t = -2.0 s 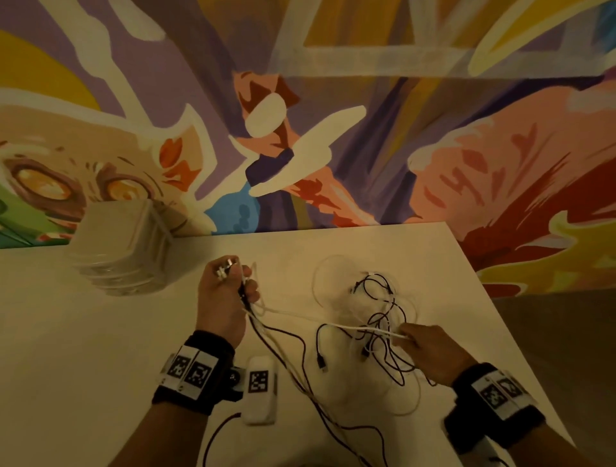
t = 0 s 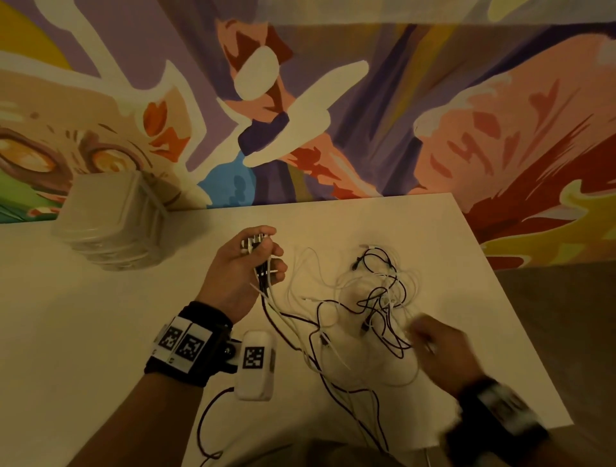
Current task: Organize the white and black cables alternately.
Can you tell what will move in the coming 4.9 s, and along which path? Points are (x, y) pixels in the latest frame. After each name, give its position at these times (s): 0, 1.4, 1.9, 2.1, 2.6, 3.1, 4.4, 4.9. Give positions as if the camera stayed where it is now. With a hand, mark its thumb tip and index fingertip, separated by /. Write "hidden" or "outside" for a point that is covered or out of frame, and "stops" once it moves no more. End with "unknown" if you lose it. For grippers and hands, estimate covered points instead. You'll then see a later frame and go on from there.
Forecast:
bundle of black and white cables: (266, 287) (283, 276) (286, 278) (298, 272) (301, 268) (296, 261) (261, 278) (227, 277)
long white cable: (385, 371) (315, 224) (351, 217) (321, 246) (314, 238) (336, 255) (349, 236) (357, 173)
black cable: (381, 308) (381, 308) (381, 308) (381, 308) (381, 308) (381, 308) (381, 308) (392, 283)
wavy black cable: (327, 313) (327, 313) (327, 313) (327, 313) (327, 313) (327, 313) (327, 313) (340, 300)
left hand: (270, 242)/(278, 235) (275, 236)/(274, 232) (282, 238)/(284, 227) (291, 233)/(291, 225) (294, 234)/(292, 226) (287, 225)/(282, 211) (251, 231)/(232, 227) (201, 237)/(188, 234)
right hand: (413, 336)/(404, 337) (313, 248)/(307, 250) (383, 182)/(383, 180) (329, 234)/(328, 223) (317, 242)/(322, 236) (366, 261)/(352, 244) (433, 235)/(436, 231) (474, 142)/(458, 134)

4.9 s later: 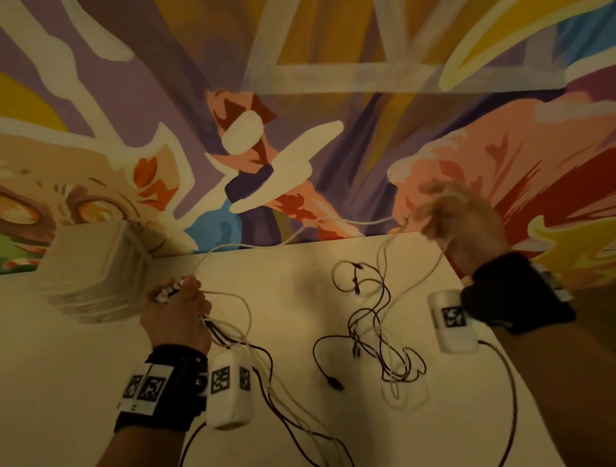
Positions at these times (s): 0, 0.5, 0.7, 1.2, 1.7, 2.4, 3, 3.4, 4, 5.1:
bundle of black and white cables: (212, 327) (195, 338) (222, 328) (239, 332) (231, 340) (272, 311) (243, 315) (251, 309) (290, 303) (287, 309)
long white cable: (337, 221) (290, 232) (294, 236) (294, 255) (294, 278) (334, 272) (259, 213) (200, 235) (299, 211) (305, 261)
black cable: (375, 327) (368, 276) (358, 284) (358, 284) (342, 309) (317, 326) (344, 311) (336, 326) (331, 343) (317, 344)
wavy black cable: (325, 349) (347, 334) (345, 328) hidden hidden hidden hidden hidden hidden hidden
left hand: (187, 286)/(173, 284) (174, 302)/(158, 303) (212, 279)/(193, 281) (253, 282)/(235, 276) (251, 286)/(239, 284) (279, 264)/(266, 256) (252, 251)/(235, 249) (257, 254)/(240, 251) (302, 252)/(290, 242) (299, 255)/(287, 244)
right hand: (438, 192)/(423, 186) (430, 279)/(450, 254) (389, 294)/(408, 265) (306, 279)/(295, 243) (296, 241)/(283, 242) (309, 282)/(301, 258) (354, 257)/(348, 252) (361, 190)/(354, 189) (331, 226)/(336, 205) (314, 296)/(303, 291)

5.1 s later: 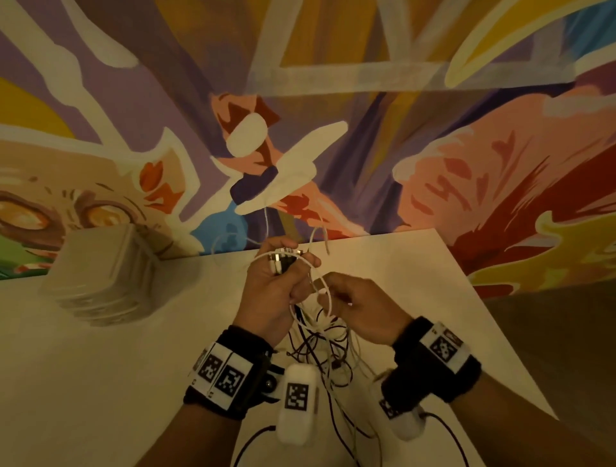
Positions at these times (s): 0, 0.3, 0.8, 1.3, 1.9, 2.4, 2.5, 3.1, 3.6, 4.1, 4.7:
bundle of black and white cables: (295, 313) (290, 304) (291, 323) (295, 330) (306, 327) (305, 321) (303, 320) (303, 315) (289, 317) (244, 339) (261, 370)
long white cable: (313, 265) (316, 258) (347, 239) (328, 257) (352, 240) (348, 213) (342, 267) (357, 236) (372, 208) (426, 211) (370, 236)
black cable: (325, 347) (354, 327) (356, 293) (331, 308) (324, 331) (326, 322) (327, 317) (320, 321) (334, 294) (417, 281) (358, 316)
wavy black cable: hidden hidden hidden hidden hidden hidden hidden hidden hidden (317, 296) (295, 351)
left hand: (307, 260)/(295, 249) (290, 258)/(276, 245) (302, 254)/(285, 254) (313, 263)/(295, 258) (331, 279)/(325, 271) (325, 262)/(313, 253) (324, 262)/(313, 253) (321, 267)/(310, 257) (304, 273)/(295, 266) (243, 295)/(239, 293) (277, 316)/(277, 308)
right hand: (322, 300)/(311, 294) (340, 263)/(329, 238) (369, 203)/(348, 226) (342, 227)/(330, 256) (366, 174)/(354, 192) (347, 235)/(339, 245) (337, 239)/(324, 259) (325, 267)/(317, 243) (365, 206)/(358, 204) (427, 191)/(417, 180) (368, 223)/(355, 218)

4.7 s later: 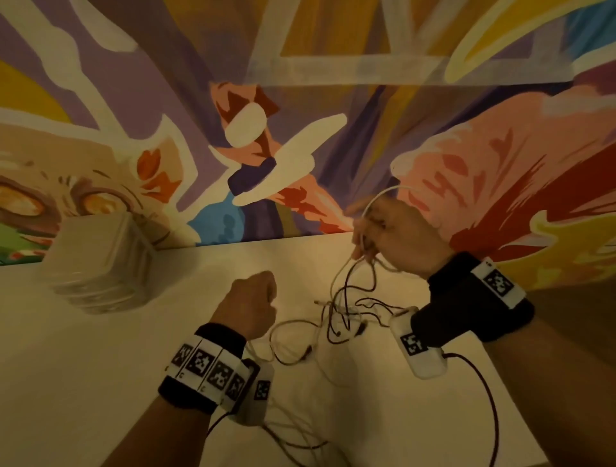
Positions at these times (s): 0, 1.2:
bundle of black and white cables: (255, 356) (287, 286)
left hand: (272, 304)/(272, 297) (299, 261)/(294, 221)
right hand: (363, 213)/(351, 208) (361, 205)/(347, 194)

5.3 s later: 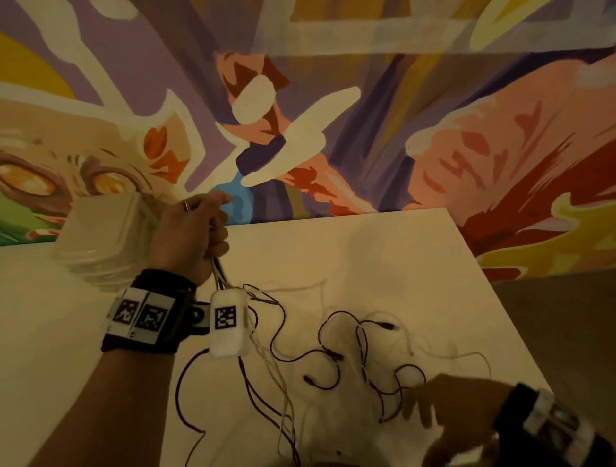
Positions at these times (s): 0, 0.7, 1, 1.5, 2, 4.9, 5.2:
bundle of black and white cables: (218, 270) (214, 313) (207, 321) (271, 300) (286, 315) (172, 306) (220, 292)
long white cable: (322, 318) (270, 305) (301, 290) (335, 340) (373, 271) hidden (449, 244)
black cable: (380, 366) (380, 366) (380, 366) (380, 366) (380, 366) hidden (460, 348)
wavy black cable: (294, 347) (265, 333) (266, 285) (270, 254) (311, 275) (325, 306) (325, 306)
left hand: (218, 196)/(228, 200) (231, 238)/(240, 243) (223, 259)/(231, 267) (267, 240)/(281, 250) (309, 249)/(317, 264) (157, 210)/(156, 228) (237, 211)/(233, 232)
right hand: (418, 451)/(399, 414) (253, 333)/(255, 303) (288, 288)/(287, 286) (299, 308)/(291, 302) (344, 239)/(338, 246) unknown

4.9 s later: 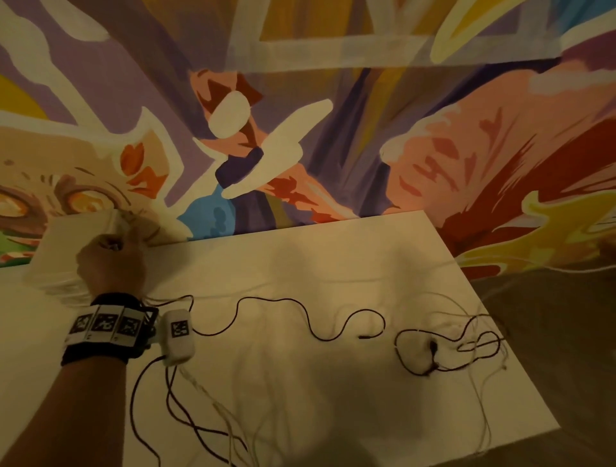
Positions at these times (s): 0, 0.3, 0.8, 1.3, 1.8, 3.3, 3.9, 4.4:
bundle of black and white cables: (154, 323) (202, 305) (210, 305) (221, 303) (213, 277) (271, 254) (236, 268) (283, 300)
long white cable: hidden (412, 246) (354, 282) (323, 290) (323, 290) hidden hidden hidden
black cable: hidden (426, 342) (340, 389) (340, 391) (378, 295) (314, 279) (341, 299) (346, 304)
left hand: (135, 226)/(135, 244) (216, 223)/(213, 244) (220, 230)/(221, 241) (233, 229)/(233, 241) (204, 200)/(208, 208) (264, 178)/(264, 197) (269, 199)/(271, 194) (335, 238)/(327, 249)

